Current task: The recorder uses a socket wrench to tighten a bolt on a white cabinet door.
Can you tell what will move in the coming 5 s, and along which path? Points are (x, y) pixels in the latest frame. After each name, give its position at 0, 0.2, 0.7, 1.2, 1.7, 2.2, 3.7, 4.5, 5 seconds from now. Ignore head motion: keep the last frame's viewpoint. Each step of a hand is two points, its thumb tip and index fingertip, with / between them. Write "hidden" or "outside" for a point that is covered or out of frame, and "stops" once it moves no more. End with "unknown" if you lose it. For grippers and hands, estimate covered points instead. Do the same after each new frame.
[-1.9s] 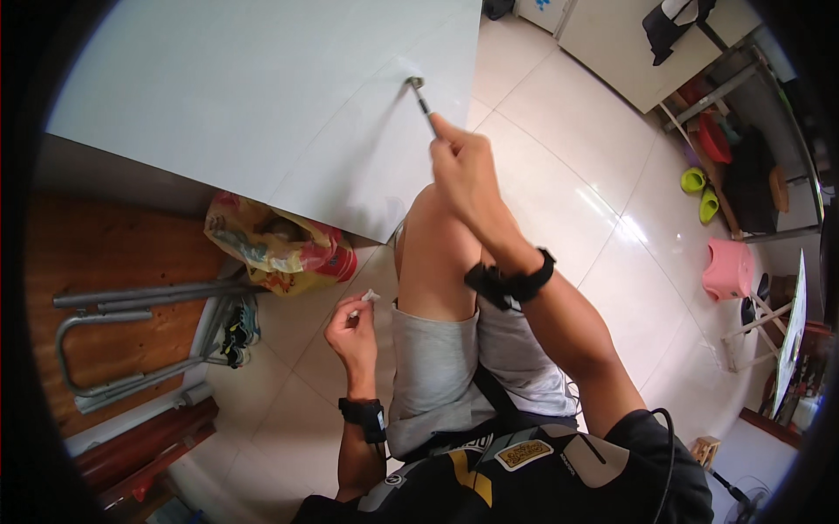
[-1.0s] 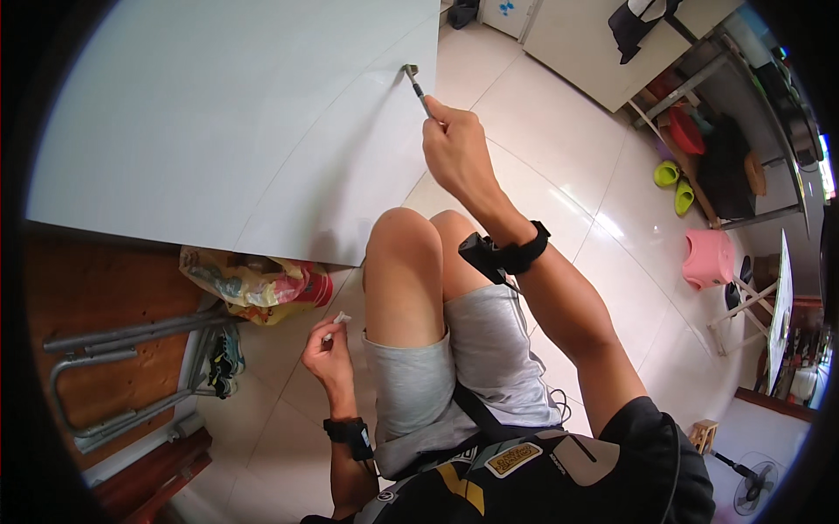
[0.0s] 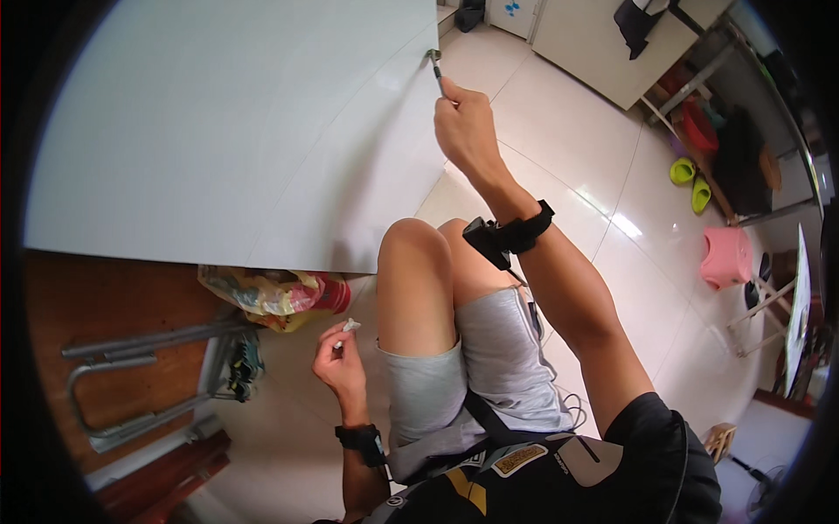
small long-handled grey-green brush: (438, 75) (440, 98) (476, 218) (485, 265) (462, 267) (321, 291) (328, 263) (323, 244) (331, 233)
small crumpled white tissue: (350, 327) (356, 309) (344, 301) (332, 294) (320, 286) (362, 390) (316, 297) (341, 335) (341, 335)
left hand: (351, 330)/(350, 331) (354, 319)/(355, 319) (444, 83)/(447, 84) (399, 114)/(397, 118) (306, 288)/(314, 280) (362, 392)/(358, 386) (316, 307)/(313, 303) (346, 324)/(346, 320) (350, 323)/(348, 319)
right hand: (451, 100)/(443, 85) (452, 126)/(440, 113) (492, 260)/(476, 231) (497, 303)/(485, 276) (484, 303)/(465, 275) (350, 333)/(331, 297) (354, 298)/(341, 269) (351, 279)/(343, 247) (358, 264)/(344, 237)

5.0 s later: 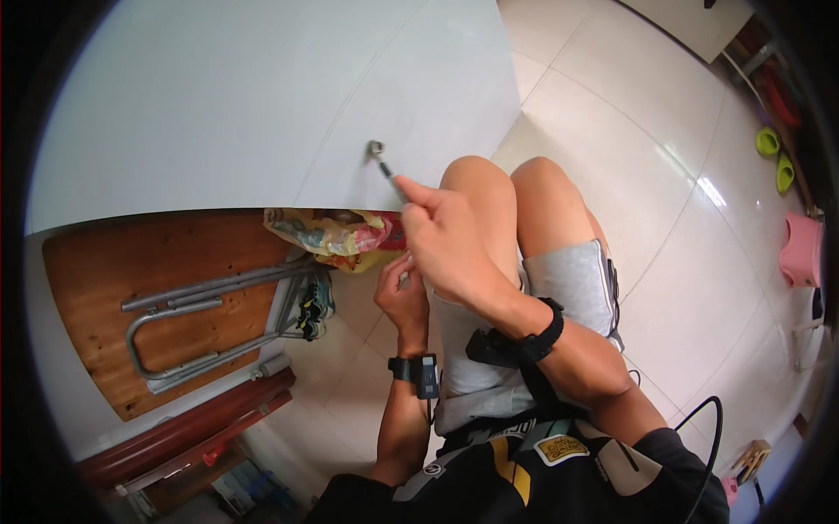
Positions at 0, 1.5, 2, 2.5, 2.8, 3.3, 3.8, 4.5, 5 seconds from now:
small long-handled grey-green brush: (387, 172) (415, 109) (414, 96) (470, 58) (466, 69) (467, 59) (450, 39) (495, 90) (569, 140)
small crumpled white tissue: (404, 278) (416, 255) hidden hidden hidden hidden hidden (438, 141) hidden
left hand: (414, 266)/(412, 262) (420, 266)/(418, 261) (416, 266)/(414, 259) (420, 265)/(416, 256) (422, 268)/(417, 259) (423, 265)/(418, 257) (423, 268)/(419, 260) (426, 150)/(435, 143) (484, 14)/(475, 16)
right hand: (415, 203)/(402, 175) (451, 137)/(432, 114) (451, 126)/(437, 103) (462, 100)/(452, 88) (469, 113)/(458, 88) (481, 94)/(468, 78) (468, 72)/(459, 67) (506, 127)/(498, 106) (577, 188)/(573, 160)

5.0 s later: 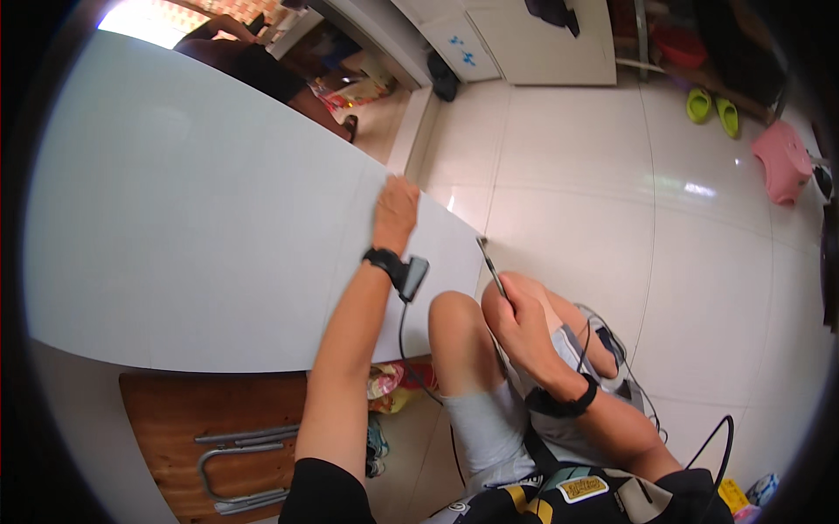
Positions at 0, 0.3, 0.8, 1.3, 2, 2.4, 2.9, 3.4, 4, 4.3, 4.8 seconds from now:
small long-handled grey-green brush: (492, 266) (506, 269) (427, 337) (392, 358) (391, 358) (396, 346) (393, 336) (382, 327) (395, 304) (398, 289) (401, 275)
left hand: (416, 189)/(412, 192) (413, 278)/(412, 282) (459, 428)/(462, 425) (490, 452)/(491, 451) (492, 446)/(494, 445) (490, 441)/(492, 441) (484, 445)/(485, 444) (478, 444)/(479, 444) (469, 437)/(471, 437) (460, 426)/(461, 425) (449, 406)/(449, 403)
right hand: (507, 298)/(503, 277) (516, 301)/(510, 284) (454, 369)/(443, 339) (409, 371)/(405, 356) (409, 369)/(406, 354) (407, 361)/(408, 341) (402, 359)/(403, 336) (399, 353)/(399, 325) (403, 328)/(401, 305) (406, 317)/(400, 297) (414, 296)/(408, 275)

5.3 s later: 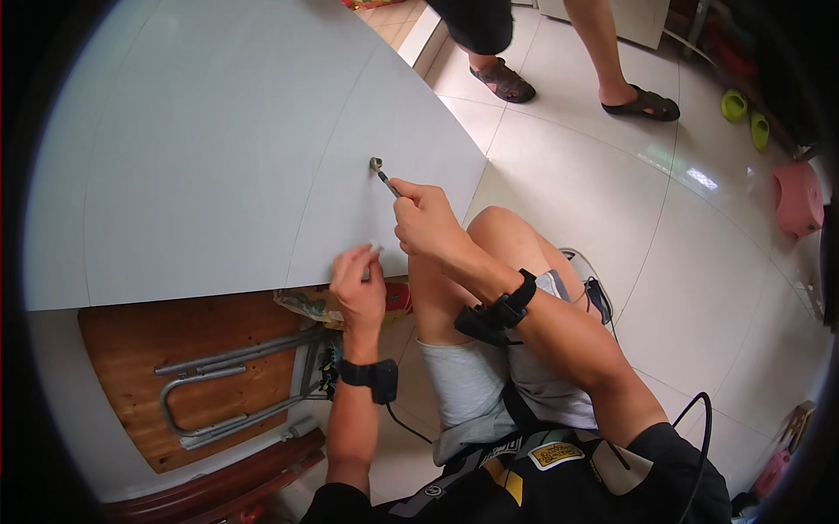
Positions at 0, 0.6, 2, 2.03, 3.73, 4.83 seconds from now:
small long-handled grey-green brush: (385, 179) (404, 142) (433, 136) (429, 146) (392, 259) (383, 245)
small crumpled white tissue: (374, 249) hidden hidden hidden (345, 192) (340, 205)
left hand: (372, 258)/(374, 251) (380, 123)/(384, 120) (412, 370)/(411, 366) (413, 370)/(412, 366) (344, 202)/(346, 198) (336, 207)/(335, 207)
right hand: (406, 198)/(394, 175) (422, 161)/(407, 144) (446, 161)/(441, 139) (444, 172)/(439, 150) (404, 272)/(400, 280) (400, 263)/(382, 262)

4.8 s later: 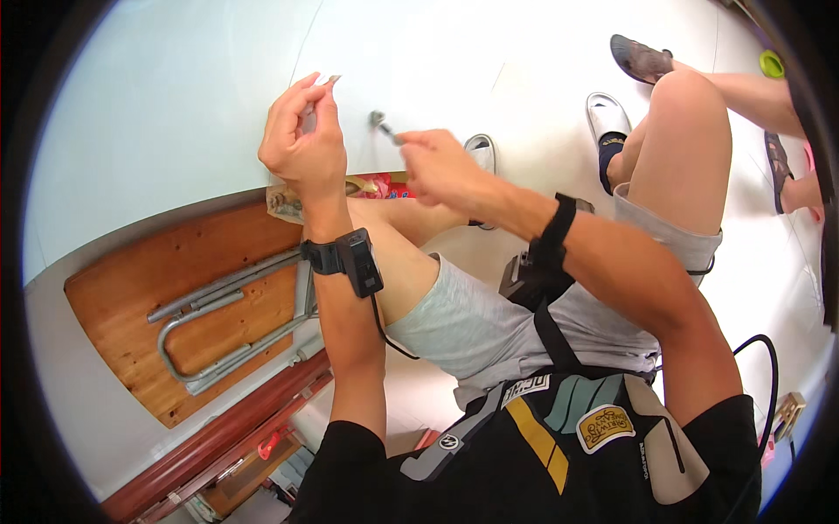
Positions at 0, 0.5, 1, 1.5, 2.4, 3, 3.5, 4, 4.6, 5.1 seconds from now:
small long-handled grey-green brush: (389, 132) (418, 109) (462, 99) (438, 77) (451, 61) (465, 74) (455, 27) (452, 9) outside outside
small crumpled white tissue: (332, 81) (366, 82) (432, 107) (426, 149) (407, 70) (416, 75) (423, 80) (445, 44) stops
left hand: (326, 85)/(324, 84) (358, 88)/(362, 81) (414, 121)/(417, 123) (423, 148)/(426, 141) (403, 66)/(402, 64) (436, 60)/(438, 60) (416, 73)/(416, 74) (438, 44)/(442, 40) stops
right hand: (411, 154)/(388, 154) (434, 124)/(418, 129) (469, 118)/(455, 124) (458, 98)/(439, 94) (462, 81)/(458, 95) (475, 89)/(467, 98) (473, 42)/(462, 46) (475, 42)/(465, 41) (481, 10)/(468, 0) (478, 10)/(467, 18)

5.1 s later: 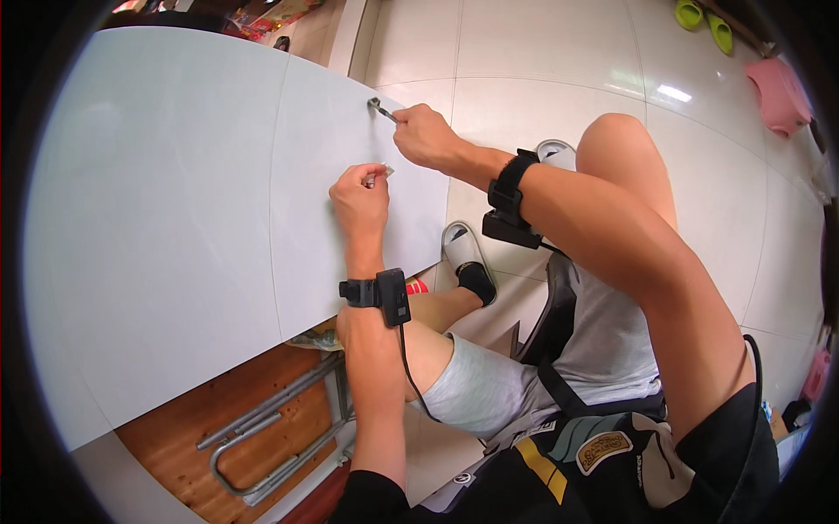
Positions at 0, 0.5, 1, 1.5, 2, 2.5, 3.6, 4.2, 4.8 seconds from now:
small long-handled grey-green brush: (385, 113) (391, 117) (420, 105) (375, 146) (344, 166) (336, 156) (310, 173) (296, 201) (295, 235)
small crumpled white tissue: (385, 172) (378, 177) (393, 195) (407, 213) (421, 230) (384, 218) (326, 206) (318, 208) (379, 198)
left hand: (380, 174)/(380, 168) (376, 182)/(378, 177) (379, 132)/(381, 131) (415, 206)/(420, 203) (420, 232)/(423, 222) (388, 216)/(384, 208) (328, 215)/(323, 211) (322, 217)/(320, 216) (380, 201)/(381, 211)
right hand: (403, 125)/(397, 135) (398, 136)/(396, 145) (419, 125)/(411, 124) (395, 161)/(382, 154) (376, 177)/(362, 183) (371, 157)/(358, 155) (358, 191)/(336, 172) (351, 221)/(324, 196) (345, 247)/(311, 227)

